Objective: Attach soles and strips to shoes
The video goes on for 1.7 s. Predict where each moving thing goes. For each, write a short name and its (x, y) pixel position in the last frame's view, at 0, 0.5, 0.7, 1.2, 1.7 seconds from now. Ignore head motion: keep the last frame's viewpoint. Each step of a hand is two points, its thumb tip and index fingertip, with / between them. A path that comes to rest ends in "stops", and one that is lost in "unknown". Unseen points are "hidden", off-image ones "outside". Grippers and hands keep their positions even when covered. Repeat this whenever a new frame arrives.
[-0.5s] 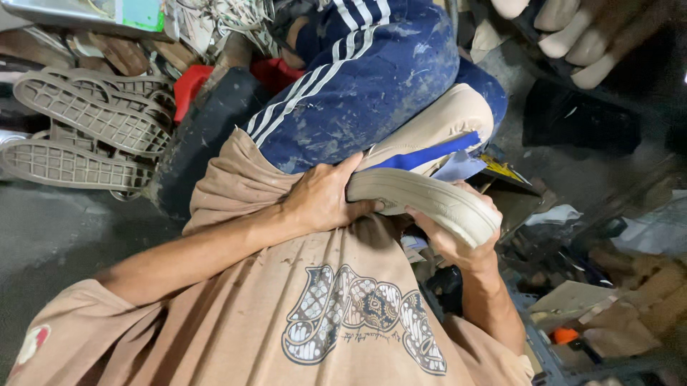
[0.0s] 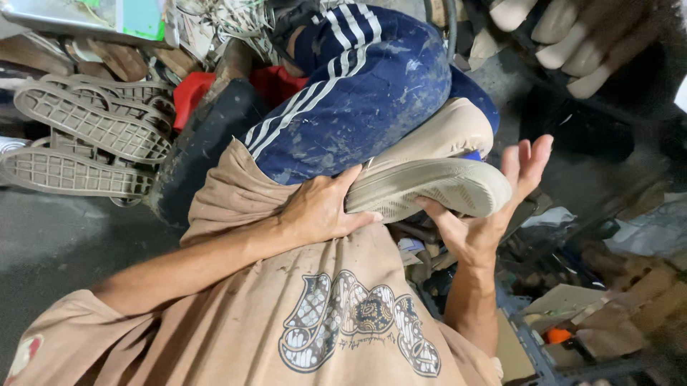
beige rubber sole: (427, 188) (421, 181) (416, 184) (406, 184) (428, 196)
cream shoe upper on a last: (438, 136) (432, 136) (424, 142) (443, 127) (444, 150)
left hand: (378, 228)/(362, 174) (377, 225)/(358, 171) (374, 225)/(362, 173) (410, 191)/(425, 141) (413, 211)/(430, 185)
right hand: (421, 211)/(533, 156) (413, 205)/(506, 123) (412, 210)/(486, 137) (392, 210)/(459, 134) (398, 229)/(460, 182)

